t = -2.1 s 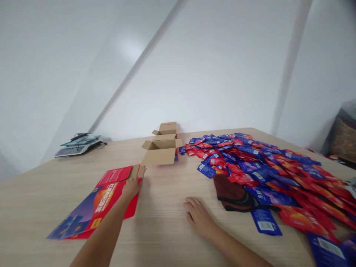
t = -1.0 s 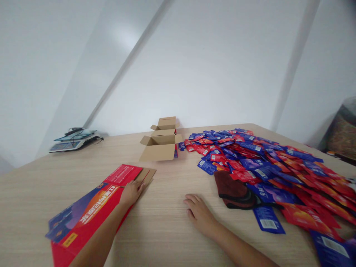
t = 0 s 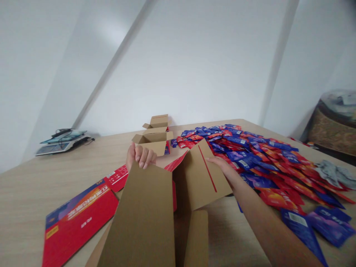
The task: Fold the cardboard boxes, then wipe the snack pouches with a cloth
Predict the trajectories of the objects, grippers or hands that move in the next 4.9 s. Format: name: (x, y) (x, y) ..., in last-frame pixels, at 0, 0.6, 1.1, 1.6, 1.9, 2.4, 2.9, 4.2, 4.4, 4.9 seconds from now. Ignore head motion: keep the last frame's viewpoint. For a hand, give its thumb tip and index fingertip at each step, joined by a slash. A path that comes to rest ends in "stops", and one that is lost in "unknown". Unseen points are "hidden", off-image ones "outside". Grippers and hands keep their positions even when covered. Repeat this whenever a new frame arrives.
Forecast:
red and blue printed cardboard box: (172, 204) (187, 193) (189, 198) (197, 187) (198, 188) (197, 196) (174, 204) (174, 200) stops
left hand: (132, 141)/(137, 162) (160, 180)/(158, 179) (177, 214)/(182, 193) (193, 191)/(185, 184) (193, 196)/(187, 187) (186, 214)/(179, 204) (162, 192)/(159, 190) unknown
right hand: (205, 159)/(200, 157) (190, 138)/(187, 135) (187, 157)/(184, 159) (194, 169)/(190, 162) (196, 169)/(190, 165) (195, 166)/(198, 165) (189, 166)/(192, 164) (190, 163)/(196, 163) (190, 163)/(196, 164) (188, 163)/(193, 164)

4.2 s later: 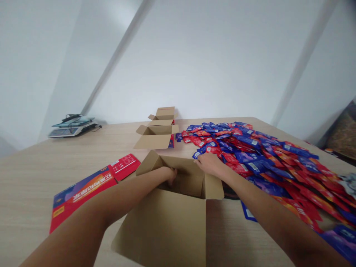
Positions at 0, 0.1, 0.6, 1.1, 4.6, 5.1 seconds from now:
red and blue printed cardboard box: (175, 197) (174, 195) (174, 195) (163, 178) hidden (156, 153)
right hand: (195, 161)/(201, 161) (195, 160)/(201, 162) (192, 160)/(198, 161) (169, 158)/(175, 158) (175, 136)/(178, 131) (173, 137)/(174, 139)

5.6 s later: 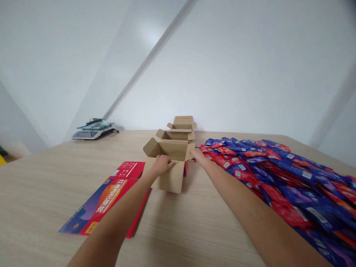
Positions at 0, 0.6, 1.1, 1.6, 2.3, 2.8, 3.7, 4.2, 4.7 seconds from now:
red and blue printed cardboard box: (170, 161) (163, 164) (161, 173) (161, 173) (163, 181) (168, 180) (195, 211) stops
red and blue printed cardboard box: (111, 197) (111, 197) (111, 197) (108, 201) (95, 226) outside outside outside outside
left hand: (177, 162)/(171, 165) (172, 162)/(168, 156) (124, 190)/(119, 184) (139, 207)/(127, 195) (132, 232)/(120, 220) outside (194, 243)/(185, 220) (187, 231)/(181, 219) (194, 219)/(199, 223)
right hand: (184, 153)/(186, 154) (198, 169)/(197, 174) (202, 207)/(199, 210) (192, 231)/(186, 221) (172, 197)/(172, 202) (181, 188)/(179, 192) (238, 209)/(234, 196) (240, 208)/(239, 207) (263, 200)/(249, 190)

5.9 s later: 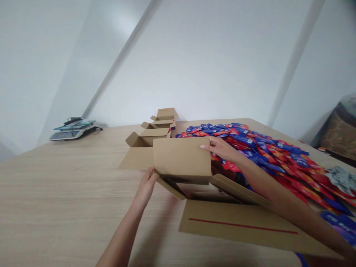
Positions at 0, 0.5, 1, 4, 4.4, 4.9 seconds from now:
red and blue printed cardboard box: (206, 189) (202, 187) (199, 184) (188, 185) (185, 189) (182, 198)
left hand: (159, 173)/(162, 169) (159, 172)/(162, 170) (163, 178)/(168, 169) (191, 206)/(201, 204) (202, 194)/(209, 182) (206, 234)/(208, 213)
right hand: (203, 150)/(198, 144) (224, 182)/(232, 188) (218, 151)/(217, 154) (214, 163)/(212, 166) (210, 169)/(205, 161) (206, 167)/(202, 162)

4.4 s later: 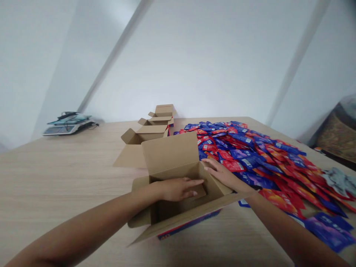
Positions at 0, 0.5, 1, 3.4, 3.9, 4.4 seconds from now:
red and blue printed cardboard box: (181, 189) (177, 198) (136, 199) (125, 167) (118, 177) (122, 177)
left hand: (198, 196)/(205, 183) (201, 237)/(204, 214) (133, 233)/(133, 240) (116, 182)/(126, 177) (114, 196)/(119, 199) (117, 190)/(121, 191)
right hand: (207, 169)/(202, 161) (203, 167)/(199, 161) (170, 165)/(165, 166) (163, 157)/(159, 152) (136, 161)/(132, 148) (143, 156)/(143, 159)

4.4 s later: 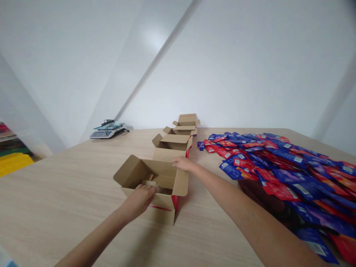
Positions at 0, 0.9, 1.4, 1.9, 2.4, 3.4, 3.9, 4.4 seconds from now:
red and blue printed cardboard box: (155, 184) (166, 167) (159, 179) (147, 202) (143, 206) (135, 199) (139, 193) (151, 183)
left hand: (150, 196)/(154, 198) (161, 173)/(167, 169) (155, 185)/(166, 174) (156, 192)/(166, 183) (171, 231)/(167, 216) (152, 210)/(149, 216) (161, 202)/(160, 207) (172, 188)/(170, 190)
right hand: (173, 165)/(173, 168) (188, 161)/(187, 153) (190, 171)/(188, 160) (194, 177)/(192, 166) (189, 182)/(182, 171) (178, 173)/(174, 162) unknown

